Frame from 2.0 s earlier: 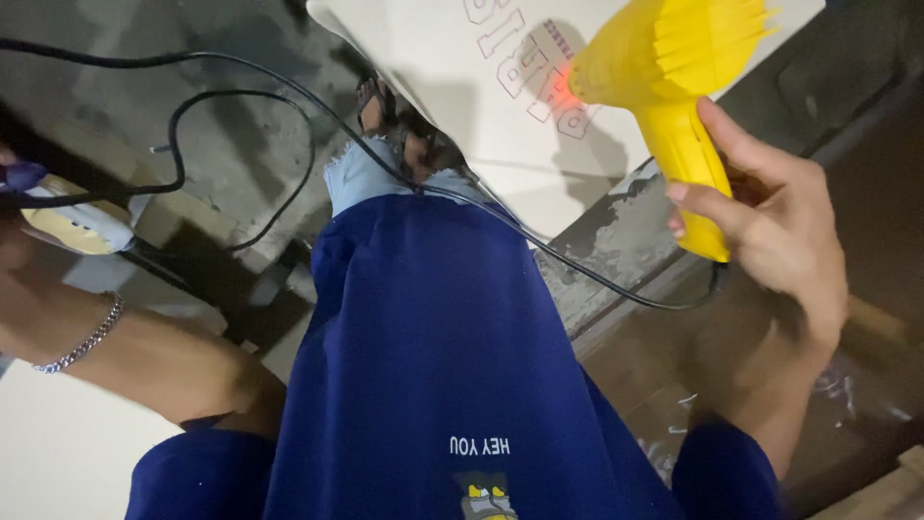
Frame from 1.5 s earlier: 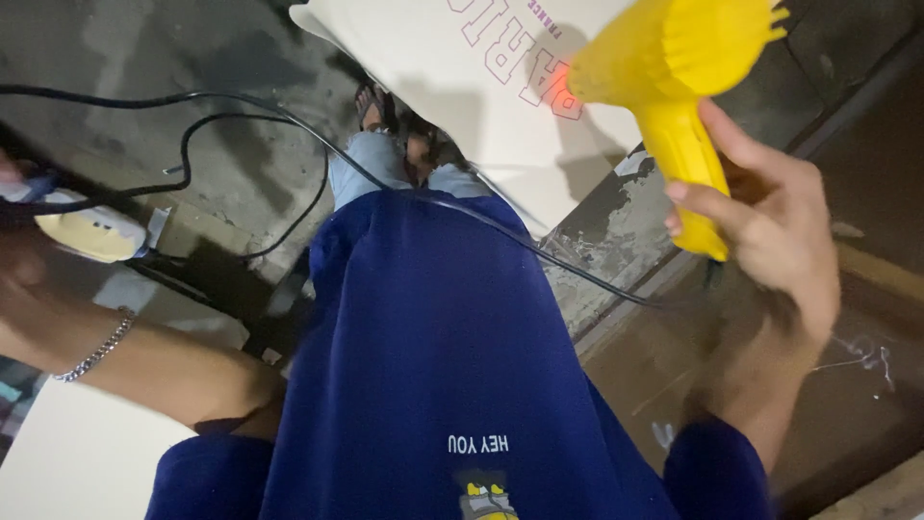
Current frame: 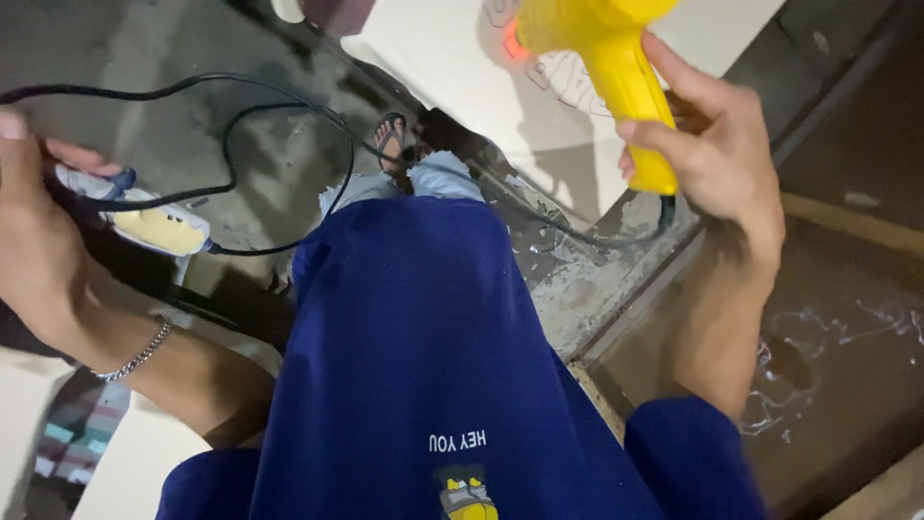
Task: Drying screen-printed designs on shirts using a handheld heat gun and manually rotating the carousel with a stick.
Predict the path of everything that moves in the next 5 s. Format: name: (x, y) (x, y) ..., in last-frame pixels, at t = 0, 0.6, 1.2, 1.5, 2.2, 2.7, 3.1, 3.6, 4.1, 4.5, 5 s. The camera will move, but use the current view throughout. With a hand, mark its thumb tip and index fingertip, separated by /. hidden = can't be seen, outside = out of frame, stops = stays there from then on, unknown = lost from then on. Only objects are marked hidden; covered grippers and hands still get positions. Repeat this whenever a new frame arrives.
yellow heat gun: (609, 43) (604, 79) (744, 126) (636, 28) outside hidden hidden hidden hidden outside hidden
stick-like beige extension cable with socket and black cord: (141, 220) (110, 215) (170, 147) (118, 121) outside outside outside hidden hidden hidden hidden
left hand: (19, 121)/(96, 164) (20, 160)/(20, 152) (27, 39)/(75, 45) outside outside outside outside unknown
right hand: (620, 132)/(639, 30) (614, 185)/(635, 99) (727, 232)/(767, 161) (649, 154)/(667, 61) outside unknown

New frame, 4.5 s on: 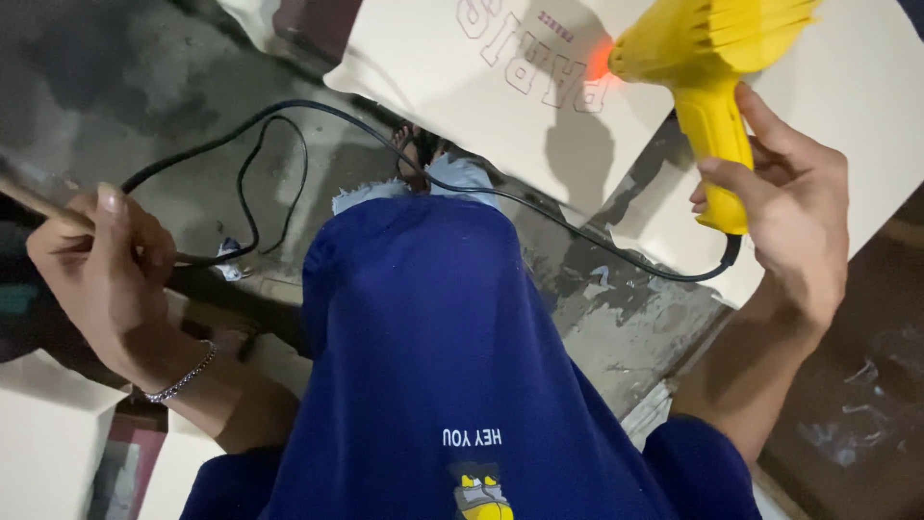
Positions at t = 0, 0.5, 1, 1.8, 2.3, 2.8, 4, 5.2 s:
yellow heat gun: (705, 65) (627, 48) (547, 29) (600, 57) (552, 60) (716, 125) outside hidden
stick-like beige extension cable with socket and black cord: (51, 209) (51, 201) (13, 241) (70, 199) (36, 224) (144, 144) hidden hidden
left hand: (113, 186)/(148, 260) (114, 187)/(146, 258) (55, 232)/(50, 212) (56, 209)/(177, 222) (53, 234)/(106, 192) (244, 155)/(260, 164) unknown
right hand: (702, 162)/(736, 81) (634, 152)/(659, 64) (577, 126)/(587, 34) (615, 151)/(635, 66) (583, 155)/(588, 70) (714, 224)/(744, 155) outside unknown

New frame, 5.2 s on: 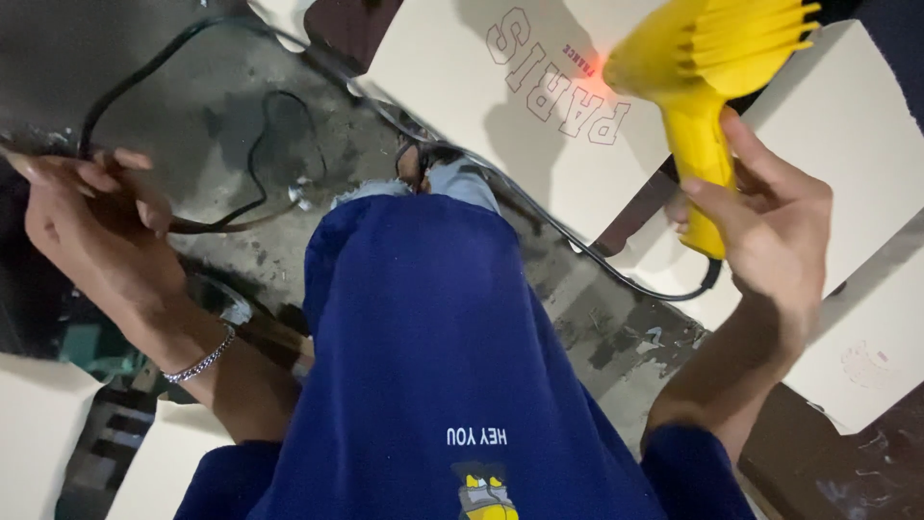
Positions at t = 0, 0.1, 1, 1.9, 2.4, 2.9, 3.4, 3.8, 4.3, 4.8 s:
yellow heat gun: (696, 79) (693, 79) (736, 117) (619, 62) (714, 141) (598, 68) (723, 149) (644, 110) (591, 93) (701, 180)
stick-like beige extension cable with socket and black cord: (36, 162) (29, 158) (57, 117) (21, 156) (82, 104) (38, 154) (80, 109) (80, 117) (31, 150) (67, 111)
left hand: (39, 174)/(112, 184) (47, 175)/(106, 178) (69, 125)/(167, 179) (53, 184)/(143, 217) (115, 142)/(197, 188) (77, 193)/(170, 226) (117, 152)/(196, 196) (116, 164)/(201, 213) (83, 202)/(171, 247) (103, 151)/(198, 204)
right hand: (689, 183)/(726, 108) (686, 184)/(720, 111) (721, 214)/(770, 150) (631, 170)/(656, 91) (704, 240)/(740, 179) (604, 142)/(620, 61) (714, 244)/(758, 190) (646, 205)/(669, 134) (617, 206)/(626, 130) (691, 277)/(738, 224)

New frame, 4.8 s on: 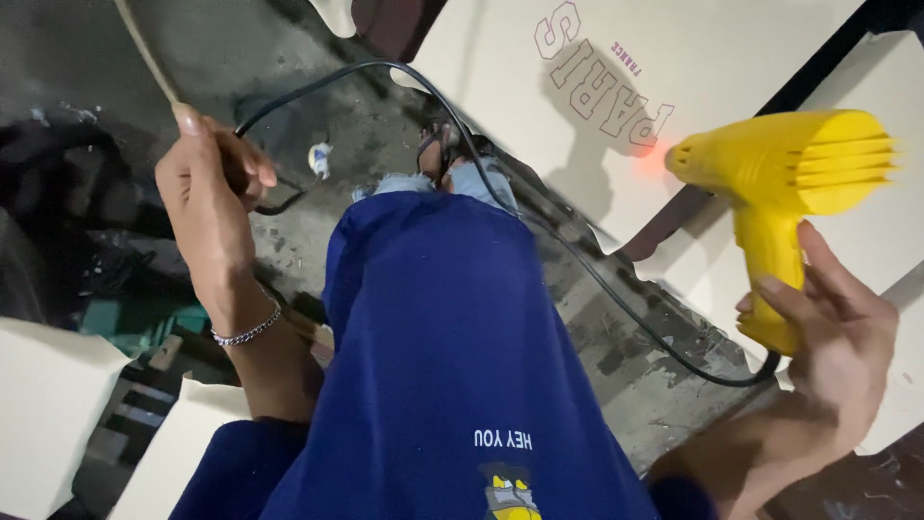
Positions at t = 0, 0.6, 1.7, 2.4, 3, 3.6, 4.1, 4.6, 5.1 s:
yellow heat gun: (772, 181) (617, 42) outside outside outside outside (803, 3) outside outside
stick-like beige extension cable with socket and black cord: (159, 75) (117, 119) outside outside outside outside outside outside outside
left hand: (190, 117)/(268, 178) (168, 153)/(244, 208) outside/(74, 122) (24, 10)/(45, 59) outside/(48, 29) outside/(54, 37) outside/(81, 16) outside/(53, 78) outside/(91, 55)
right hand: (757, 280)/(809, 227) (633, 143)/(651, 57) (733, 114)/(784, 11) (731, 44)/outside (734, 46)/outside outside (775, 133)/(834, 56) outside (727, 122)/(782, 35)

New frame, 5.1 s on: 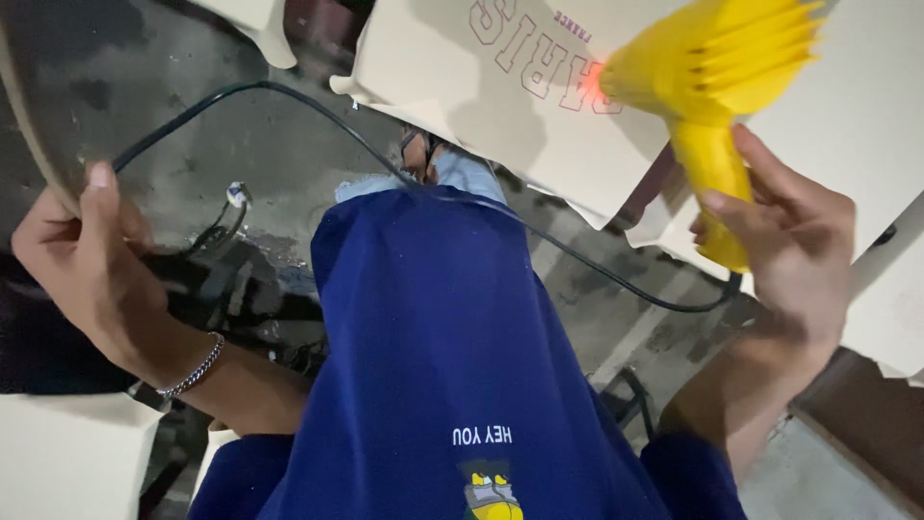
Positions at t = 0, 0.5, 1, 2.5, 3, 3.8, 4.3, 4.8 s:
yellow heat gun: (702, 87) (663, 94) (560, 50) outside hidden hidden outside hidden
stick-like beige extension cable with socket and black cord: (38, 152) (87, 145) (75, 173) outside outside hidden hidden hidden
left hand: (103, 169)/(136, 241) (165, 173)/(154, 254) (148, 199)/(169, 263) outside outside unknown
right hand: (708, 198)/(742, 126) (670, 205)/(698, 130) (595, 160)/(606, 75) outside unknown

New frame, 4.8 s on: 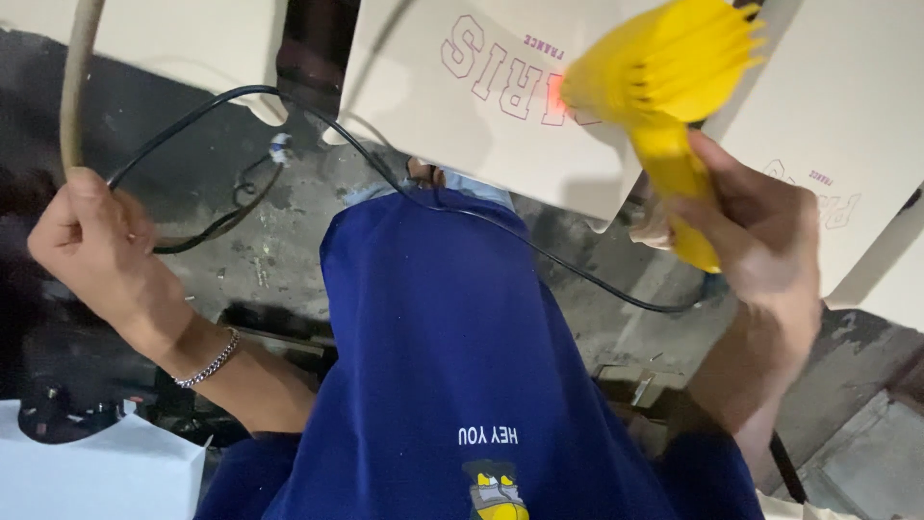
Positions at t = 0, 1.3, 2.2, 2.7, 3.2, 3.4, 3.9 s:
yellow heat gun: (661, 94) (651, 115) (680, 132) (615, 125) outside outside outside
stick-like beige extension cable with socket and black cord: (72, 113) (111, 131) (112, 153) (71, 173) outside outside outside
left hand: (81, 171)/(114, 245) (115, 183)/(142, 249) (122, 206)/(146, 268) (95, 220)/(136, 278) outside outside outside/(19, 391)
right hand: (681, 201)/(688, 131) (674, 218)/(682, 154) (693, 231)/(711, 173) (643, 223)/(654, 167) (422, 109)/(424, 9) (259, 54)/outside (575, 91)/outside

